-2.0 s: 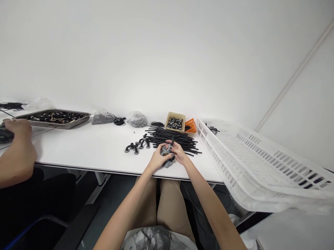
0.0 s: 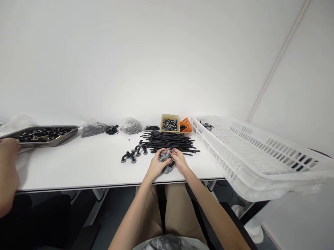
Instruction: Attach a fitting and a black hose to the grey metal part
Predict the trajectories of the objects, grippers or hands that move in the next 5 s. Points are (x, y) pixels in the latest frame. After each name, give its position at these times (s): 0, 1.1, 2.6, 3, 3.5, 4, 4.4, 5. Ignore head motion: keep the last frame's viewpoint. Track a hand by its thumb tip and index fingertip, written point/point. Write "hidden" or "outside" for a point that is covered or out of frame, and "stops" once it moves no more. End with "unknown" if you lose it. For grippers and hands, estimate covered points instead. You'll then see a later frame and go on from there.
grey metal carburetor body: (166, 161) (164, 166) (155, 158) (157, 159) stops
black elbow fitting with metal cap: (169, 151) (163, 151) (147, 150) (150, 151) (148, 154) stops
black rubber hose: hidden hidden (176, 151) (187, 154) (184, 155) (186, 154) (185, 155) (189, 160)
left hand: (170, 160)/(167, 149) (160, 151)/(169, 156) (149, 150)/(154, 150) (152, 151)/(156, 150) (154, 150)/(155, 151) (155, 150)/(155, 151) (156, 151)/(154, 150) (158, 151)/(154, 150)
right hand: (169, 151)/(168, 151) (163, 150)/(165, 152) (186, 148)/(186, 147) (193, 146)/(197, 137) (178, 154)/(174, 156) (173, 156)/(173, 159) (169, 159)/(170, 161) (167, 161)/(169, 163)

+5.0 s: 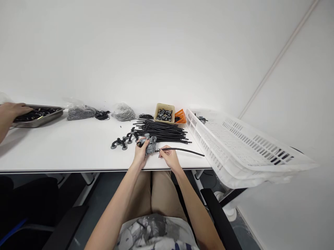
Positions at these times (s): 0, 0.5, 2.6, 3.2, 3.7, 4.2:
grey metal carburetor body: (150, 146) (151, 146) (154, 156) (153, 147) stops
black elbow fitting with metal cap: (140, 144) (140, 143) (147, 148) (143, 145) stops
black rubber hose: (180, 149) (178, 145) (152, 143) (153, 153) (155, 148) (157, 148)
left hand: (150, 139)/(146, 138) (150, 138)/(148, 138) (151, 142)/(153, 148) (150, 142)/(148, 138) unknown
right hand: (158, 150)/(160, 151) (159, 149)/(162, 149) (158, 166)/(162, 152) (162, 148)/(165, 145) (158, 153)/(158, 151) (160, 152)/(160, 151)

